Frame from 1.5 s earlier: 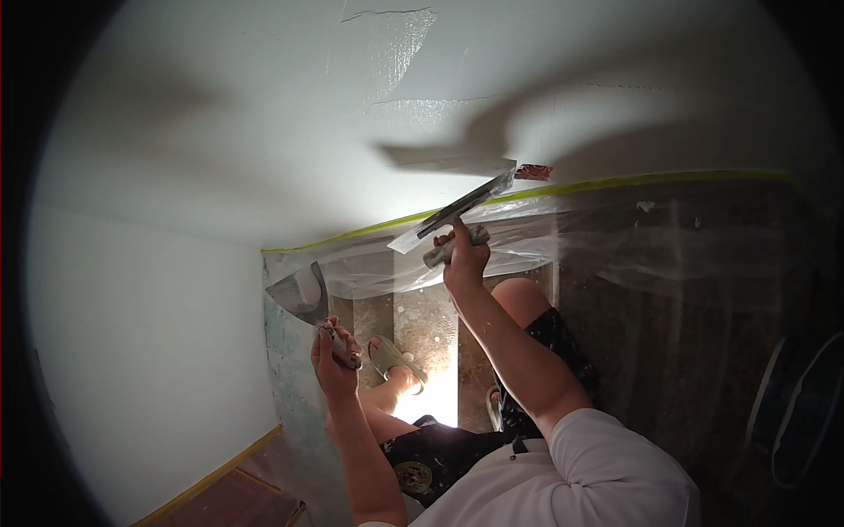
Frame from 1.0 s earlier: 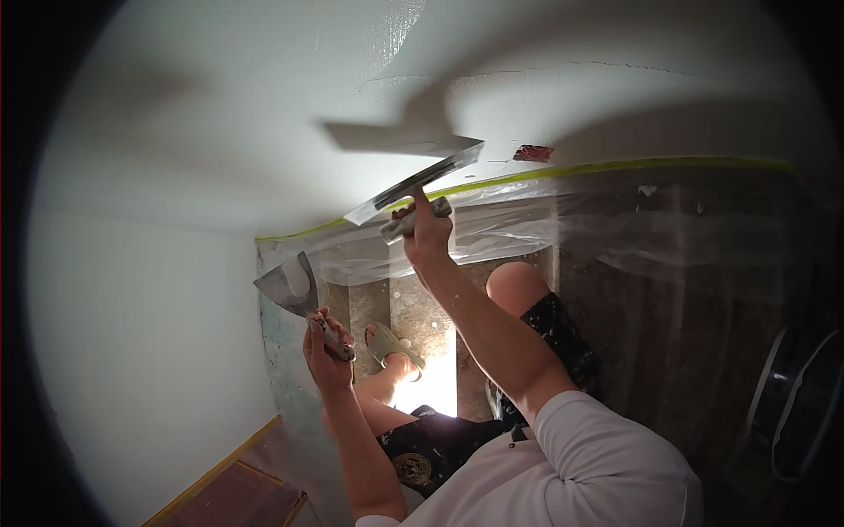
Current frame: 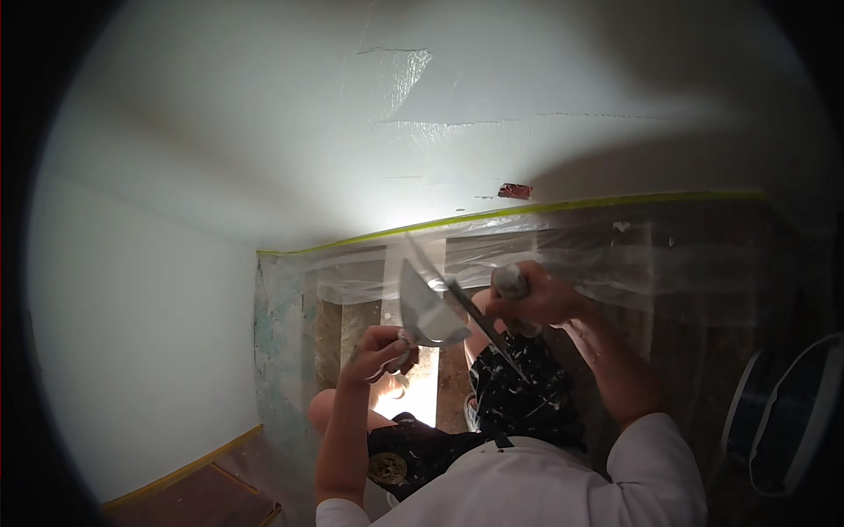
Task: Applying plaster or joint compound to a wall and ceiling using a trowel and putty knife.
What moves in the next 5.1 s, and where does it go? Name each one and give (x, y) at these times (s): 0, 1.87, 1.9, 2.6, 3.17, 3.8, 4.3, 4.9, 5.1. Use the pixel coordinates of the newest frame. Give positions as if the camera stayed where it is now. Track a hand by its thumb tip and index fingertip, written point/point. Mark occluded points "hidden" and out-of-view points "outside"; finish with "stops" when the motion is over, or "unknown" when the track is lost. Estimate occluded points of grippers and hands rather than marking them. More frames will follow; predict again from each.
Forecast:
rectangular steel plastering trowel: (475, 306) (559, 214) (557, 214) (547, 215) (602, 202) (523, 250) (564, 228) (573, 217) (540, 218)
wide triangular putty knife: (426, 314) (416, 260) (416, 259) (401, 253) (408, 253) (420, 260) stops
left hand: (395, 339)/(406, 342) (398, 297)/(411, 301) (398, 296)/(410, 300) (386, 294)/(399, 295) (391, 293)/(402, 297) (405, 293)/(413, 302) (405, 298)/(406, 302) stops
right hand: (487, 308)/(500, 308) (548, 253)/(573, 240) (546, 251)/(572, 237) (528, 248)/(550, 233) (588, 236)/(612, 221) (544, 276)/(571, 285) (551, 261)/(576, 249) (556, 250)/(580, 236) (524, 251)/(549, 239)

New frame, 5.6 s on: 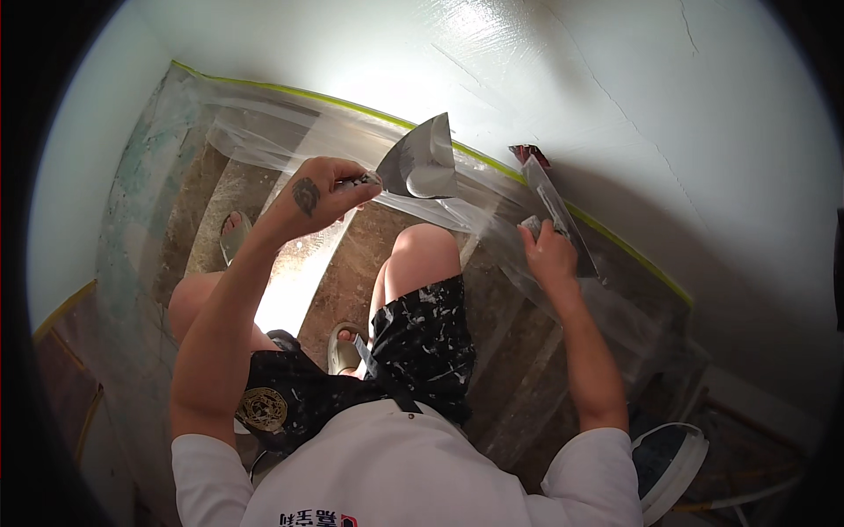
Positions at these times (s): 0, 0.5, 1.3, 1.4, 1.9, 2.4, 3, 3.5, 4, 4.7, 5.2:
rectangular steel plastering trowel: (555, 215) (573, 220) (601, 232) (624, 248) (624, 290) (596, 306) (660, 269) (544, 237) (505, 269) (465, 285) (501, 286)
wide triangular putty knife: (419, 163) (417, 160) (417, 157) (421, 153) (446, 201) (468, 216) (424, 219) (432, 240) (460, 220) (395, 254) (357, 266)
left hand: (377, 188)/(364, 195) (374, 186)/(365, 193) (376, 182)/(370, 193) (380, 178)/(369, 194) (399, 221)/(397, 237) (433, 245)/(444, 265) (388, 252)/(403, 268) (393, 278)/(406, 288) (416, 279)/(418, 281) (321, 252)/(352, 247) (321, 322)/(325, 327)
right hand: (521, 230)/(544, 234) (545, 236)/(562, 239) (570, 250)/(592, 252) (595, 265)/(615, 265) (629, 318)/(645, 307) (605, 318)/(600, 312) (654, 276)/(646, 277) (548, 253)/(541, 256) (506, 281)/(494, 279) (464, 293)/(449, 274) (515, 284)/(502, 263)

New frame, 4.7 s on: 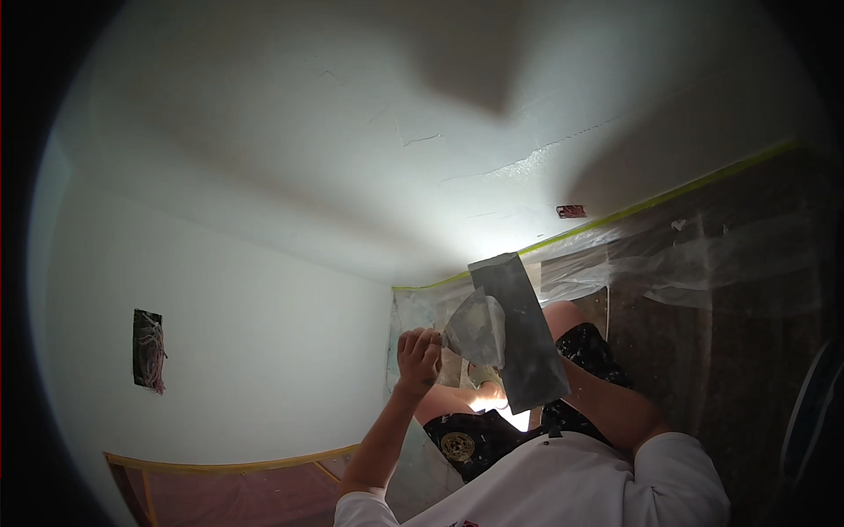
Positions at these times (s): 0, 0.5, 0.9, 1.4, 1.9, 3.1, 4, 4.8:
rectangular steel plastering trowel: (522, 329) (530, 318) (508, 323) (504, 343) (508, 343) (536, 239) (520, 227) (528, 258)
wide triangular putty knife: (475, 331) (473, 345) (490, 353) (457, 327) (437, 343) (421, 354) (416, 351) (406, 351)
left hand: (439, 342)/(437, 333) (458, 375)/(469, 381) (470, 376)/(476, 388) (438, 359)/(434, 354) (414, 361)/(412, 353) (419, 377)/(413, 373) (419, 368)/(413, 369) (416, 368)/(411, 371)
right hand: (515, 334)/(511, 328) (532, 312)/(527, 305) (514, 327)/(522, 315) (513, 344)/(495, 346) (501, 329)/(483, 329) (524, 249)/(530, 242) (519, 241)/(527, 238) (524, 258)/(526, 253)

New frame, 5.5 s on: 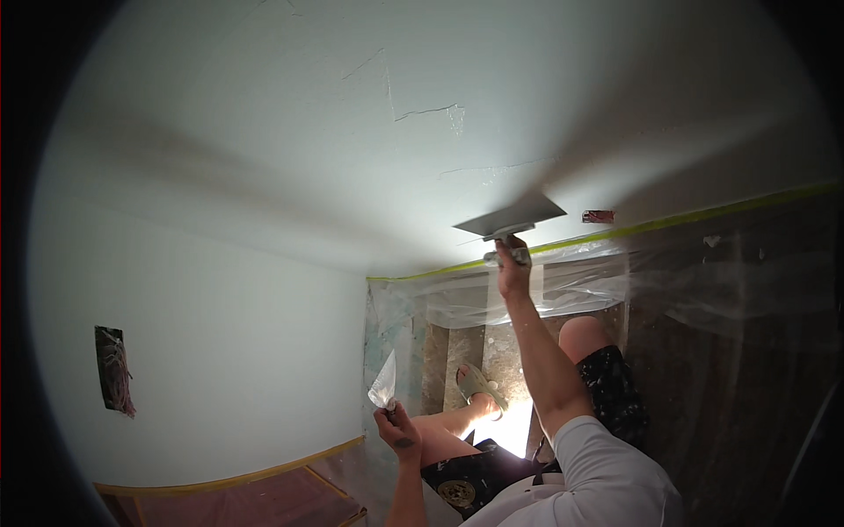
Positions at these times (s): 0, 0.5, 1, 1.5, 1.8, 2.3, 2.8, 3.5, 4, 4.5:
rectangular steel plastering trowel: (509, 220) (391, 230) (480, 314) (484, 253) (502, 218) (261, 157) (385, 211) (291, 181) (393, 268) (417, 229)
wide triangular putty knife: (384, 382) (367, 381) (472, 340) (345, 307) (336, 313) (329, 304) (323, 306) (359, 292) (314, 315) (312, 326)
left hand: (397, 405)/(391, 408) (389, 403)/(390, 400) (450, 374)/(464, 382) (361, 334)/(372, 322) (351, 330)/(361, 320) (346, 320)/(358, 309) (340, 322)/(352, 311) (366, 324)/(386, 329) (339, 336)/(345, 323) (329, 342)/(336, 326)
right hand: (498, 244)/(505, 236) (395, 251)/(401, 243) (481, 324)/(484, 314) (475, 280)/(496, 283) (491, 252)/(505, 235) (295, 195)/(318, 172) (386, 242)/(397, 218) (287, 195)/(287, 162) (390, 251)/(405, 265) (417, 256)/(429, 248)

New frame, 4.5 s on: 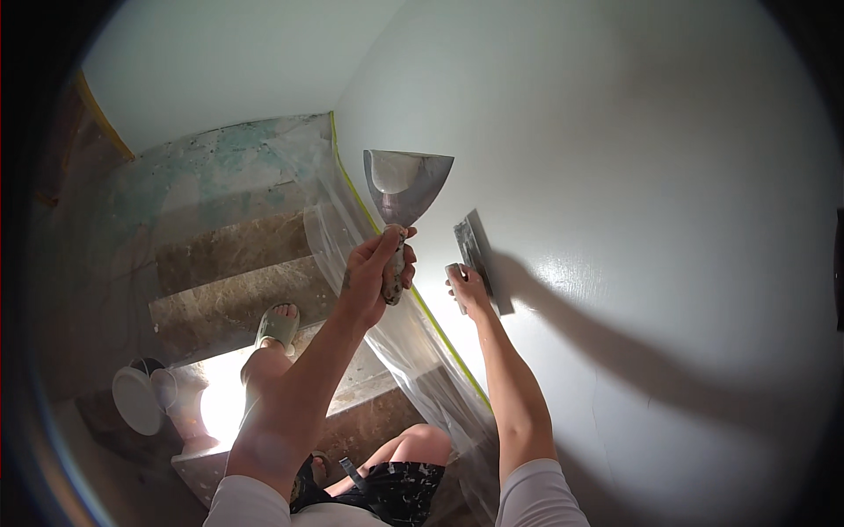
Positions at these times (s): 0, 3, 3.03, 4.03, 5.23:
rectangular steel plastering trowel: (477, 263) (533, 476) (525, 473) (625, 525) (550, 488)
wide triangular putty knife: (405, 186) (473, 472) (474, 472) (501, 437) (453, 468)
left hand: (392, 229)/(413, 233) (461, 460)/(444, 463) (463, 463)/(445, 467) (478, 449)/(469, 459) (449, 473)/(433, 476)
right hand: (450, 267)/(452, 270) (530, 493)/(532, 482) (520, 489)/(521, 480) outside (539, 496)/(541, 494)

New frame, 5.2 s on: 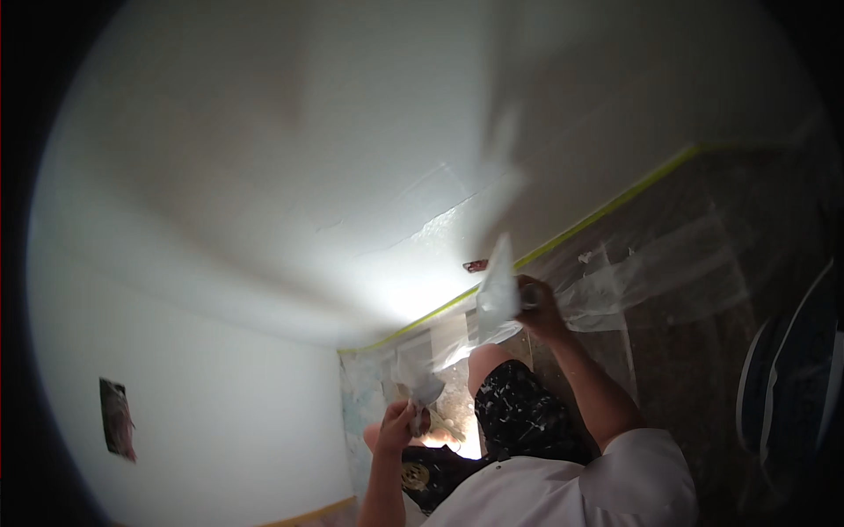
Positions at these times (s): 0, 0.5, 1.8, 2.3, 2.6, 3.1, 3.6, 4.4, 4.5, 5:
rectangular steel plastering trowel: (498, 287) (499, 352) (404, 274) (496, 348) (490, 299) (491, 271) (485, 278) (425, 259) (402, 247) (495, 253)
wide triangular putty knife: (426, 391) (437, 348) (352, 395) (461, 367) (428, 390) (424, 400) (419, 401) (423, 394) (424, 393) (447, 363)
left hand: (410, 403)/(424, 409) (423, 376)/(438, 382) (352, 416)/(369, 414) (443, 396)/(457, 403) (419, 416)/(433, 423) (419, 426)/(432, 431) (417, 426)/(428, 431) (420, 421)/(432, 424) (420, 419)/(432, 422) (427, 391)/(437, 399)
right hand: (501, 307)/(508, 298) (503, 343)/(509, 337) (411, 277)/(416, 273) (510, 338)/(521, 337) (493, 311)/(510, 325) (488, 307)/(505, 290) (483, 309)/(499, 291) (426, 296)/(433, 263) (404, 289)/(417, 255) (488, 260)/(494, 240)

